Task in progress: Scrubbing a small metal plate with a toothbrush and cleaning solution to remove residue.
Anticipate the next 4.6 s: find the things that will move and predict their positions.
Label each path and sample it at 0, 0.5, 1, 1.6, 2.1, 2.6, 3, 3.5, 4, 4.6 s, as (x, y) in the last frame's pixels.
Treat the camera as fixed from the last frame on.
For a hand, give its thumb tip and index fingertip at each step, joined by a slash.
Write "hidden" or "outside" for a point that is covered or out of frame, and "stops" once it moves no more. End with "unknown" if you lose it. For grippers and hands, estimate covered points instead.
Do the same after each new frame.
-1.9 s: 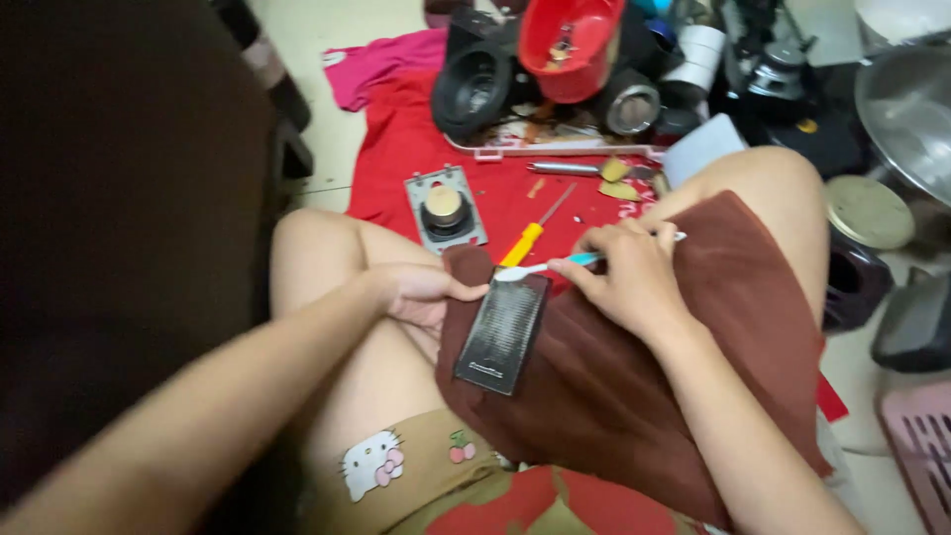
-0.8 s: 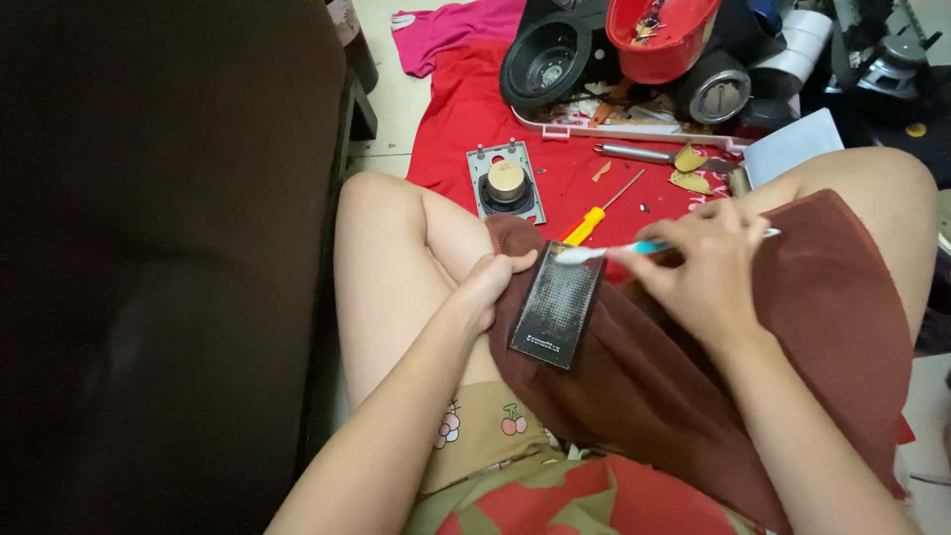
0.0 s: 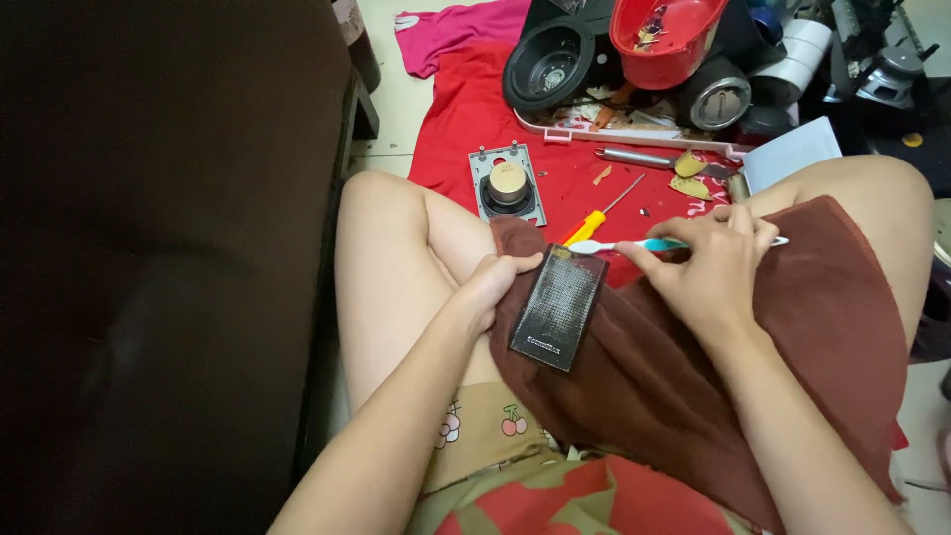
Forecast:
white and teal toothbrush: (672, 244) (651, 260) (667, 252) (668, 253) (655, 259) (666, 251) (656, 256) (638, 259) (684, 241) (628, 291)
brown towel: (706, 360) (700, 362) (706, 362) (709, 361) (706, 363) (708, 361) (708, 361) (701, 361) (704, 363) (720, 345)
left hand: (542, 254)/(523, 264) (540, 254)/(521, 263) (541, 255)/(522, 264) (542, 255)/(523, 264) (542, 256)/(523, 264) (545, 254)/(527, 263) (544, 254)/(527, 263) (544, 254)/(524, 264) (542, 259)/(544, 267) (542, 257)/(533, 268)
right hand: (630, 245)/(652, 235) (606, 269)/(633, 256) (631, 255)/(653, 247) (628, 257)/(652, 249) (617, 264)/(641, 254) (628, 254)/(653, 246) (618, 265)/(641, 253) (601, 266)/(624, 254) (636, 235)/(676, 235) (618, 282)/(612, 239)

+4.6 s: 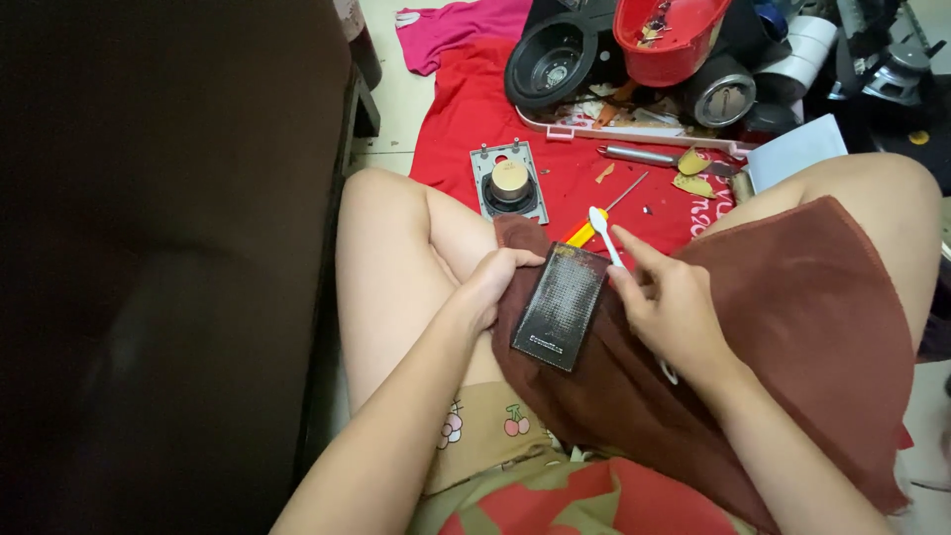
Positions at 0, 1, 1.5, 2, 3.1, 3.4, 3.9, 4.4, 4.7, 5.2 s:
black perforated metal plate: (560, 306) (560, 308) (557, 308) (558, 302) (557, 307) (558, 303) (562, 303) (559, 288) (560, 291) (558, 282)
white and teal toothbrush: (629, 287) (606, 279) (604, 279) (619, 261) (616, 238) (614, 240) (654, 235) (665, 243) (684, 235) (663, 243)
brown towel: (721, 342) (725, 336) (726, 331) (706, 355) (688, 356) (689, 355) (700, 356) stops
left hand: (542, 254)/(533, 264) (545, 260)/(535, 266) (544, 262)/(532, 264) (543, 248)/(535, 258) (534, 241)/(526, 257) (530, 239)/(522, 256) (549, 247)/(543, 260) (536, 240)/(522, 249) (538, 239)/(530, 250) (541, 231)/(541, 241)
right hand: (619, 278)/(612, 234) (604, 283)/(586, 260) (604, 287)/(584, 263) (617, 262)/(603, 257) (567, 252)/(600, 242) (562, 257)/(598, 247) (599, 246)/(634, 241) (613, 235)/(642, 246) (660, 216)/(679, 229) (645, 255)/(651, 240)

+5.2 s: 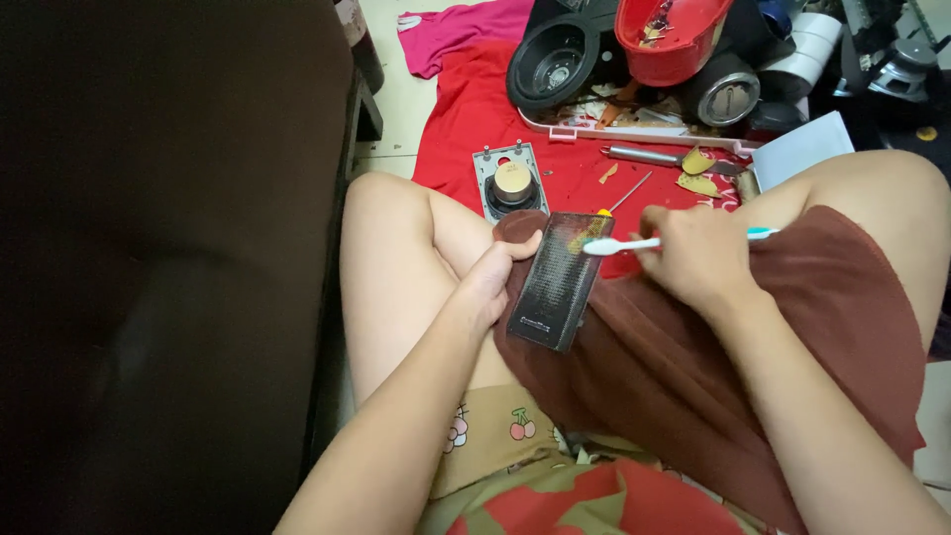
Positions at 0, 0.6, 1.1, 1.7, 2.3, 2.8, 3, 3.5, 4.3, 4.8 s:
black perforated metal plate: (560, 281) (562, 279) (578, 289) (572, 283) (568, 287) (565, 278) (564, 277) (555, 268) (561, 264) (564, 266)
white and teal toothbrush: (666, 241) (647, 255) (693, 239) (644, 281) (665, 248) (675, 257) (663, 274) (629, 288) (661, 269) (647, 299)
brown towel: (701, 360) (698, 360) (714, 354) (701, 364) (706, 352) (705, 357) (702, 365) (697, 380) (704, 367) (701, 386)
left hand: (543, 229)/(543, 240) (535, 229)/(546, 244) (553, 245)/(557, 248) (559, 235)/(547, 235) (560, 237)/(549, 235) (546, 232)/(546, 243) stops
right hand: (648, 253)/(653, 238) (633, 258)/(638, 246) (651, 241)/(643, 227) (604, 290)/(600, 286) (625, 250)/(621, 243) (631, 261)/(630, 256) (619, 283)/(617, 280) (589, 296)/(583, 295) (621, 271)/(616, 265) (614, 305)/(599, 300)

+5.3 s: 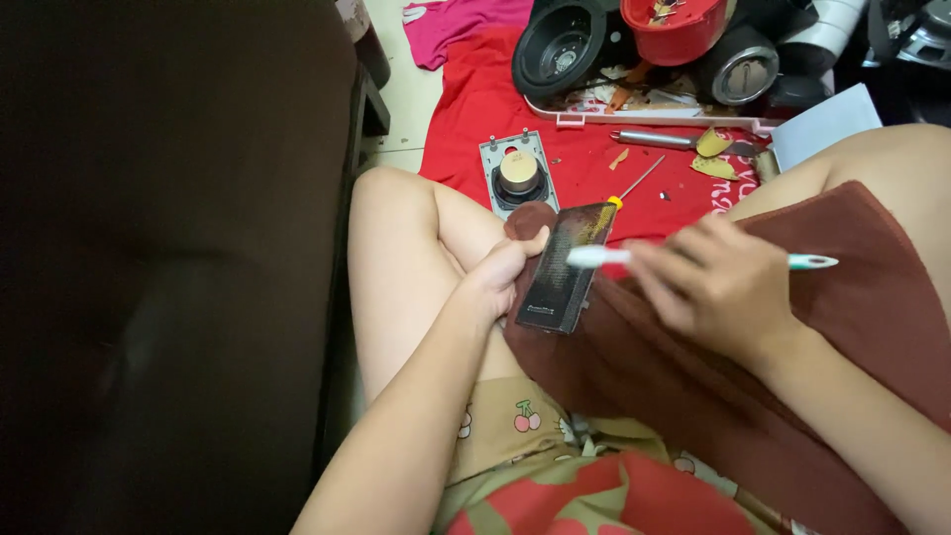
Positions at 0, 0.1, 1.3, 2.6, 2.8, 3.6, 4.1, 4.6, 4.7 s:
black perforated metal plate: (566, 267) (568, 268) (583, 291) (578, 292) (573, 279) (574, 275) (574, 287) stops
white and teal toothbrush: (691, 260) (685, 268) (639, 299) (652, 289) (649, 301) (658, 300) (650, 288) (682, 261) (656, 291)
brown towel: (718, 369) (715, 373) (715, 393) (716, 384) (718, 388) (720, 387) (718, 379) (717, 360) (716, 378)
left hand: (544, 234)/(553, 245) (544, 228)/(549, 237) (537, 234)/(544, 243) (545, 258)/(543, 251) (538, 252)/(539, 251) (537, 250)/(538, 245) (545, 254)/(545, 252) (550, 241)/(550, 250) (551, 243)/(548, 251)
right hand: (645, 253)/(637, 244) (634, 262)/(626, 256) (602, 309)/(590, 301) (611, 293)/(597, 287) (609, 305)/(595, 302) (621, 303)/(604, 302) (611, 299)/(594, 292) (640, 260)/(633, 249) (615, 305)/(605, 291)

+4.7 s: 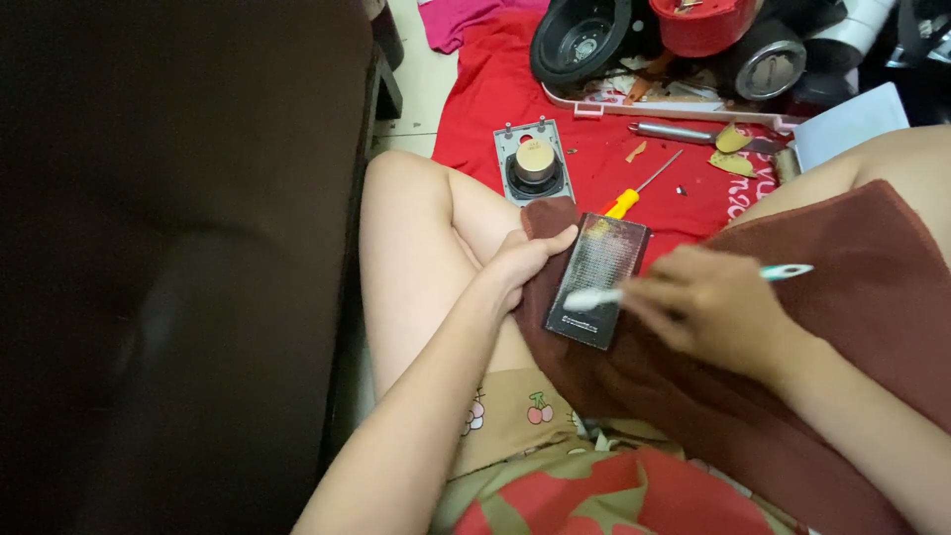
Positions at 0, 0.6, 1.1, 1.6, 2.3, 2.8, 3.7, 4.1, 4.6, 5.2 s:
black perforated metal plate: (596, 281) (595, 281) (597, 282) (596, 284) (594, 283) (595, 279) (590, 282) (591, 265) stops
white and teal toothbrush: (679, 287) (680, 268) (664, 284) (661, 290) (669, 283) (698, 274) (715, 255) (681, 308) (696, 295) (671, 304)
brown towel: (731, 377) (736, 371) (733, 377) (731, 379) (731, 377) (737, 366) (738, 357) (728, 396) (729, 391) (726, 399)
right hand: (635, 298)/(626, 285) (633, 271)/(631, 264) (623, 290)/(620, 284) (618, 298)/(613, 292) (627, 288)/(624, 281) (657, 280)/(649, 268) (666, 238)/(669, 233) (636, 313)/(629, 307) (646, 287)/(646, 284) (623, 304)/(616, 294)

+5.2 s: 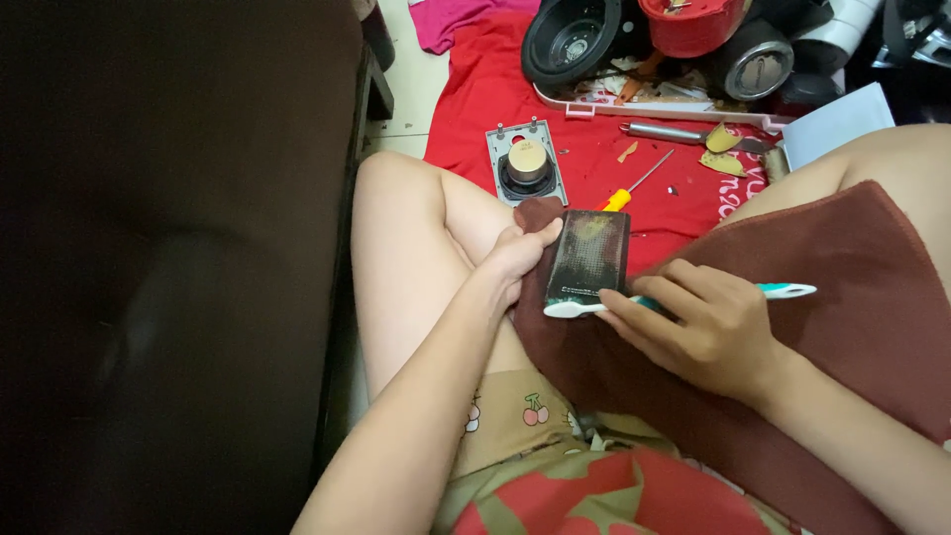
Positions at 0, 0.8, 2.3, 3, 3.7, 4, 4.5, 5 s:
black perforated metal plate: (587, 260) (578, 262) (581, 294) (575, 293) stops
white and teal toothbrush: (666, 302) (679, 309) (698, 266) (689, 263) (701, 262) (692, 273) (694, 267) (683, 274)
brown towel: (721, 395) (721, 400) (722, 362) (711, 360) stops
left hand: (554, 224)/(557, 231) (552, 225)/(561, 233) (575, 237)/(552, 245) stops
right hand: (618, 303)/(611, 293) (630, 309)/(632, 306) (639, 259)/(662, 272) (614, 269)/(672, 273) (629, 260)/(683, 269) (621, 273)/(675, 280) (623, 261)/(675, 271) (611, 272)/(662, 278)

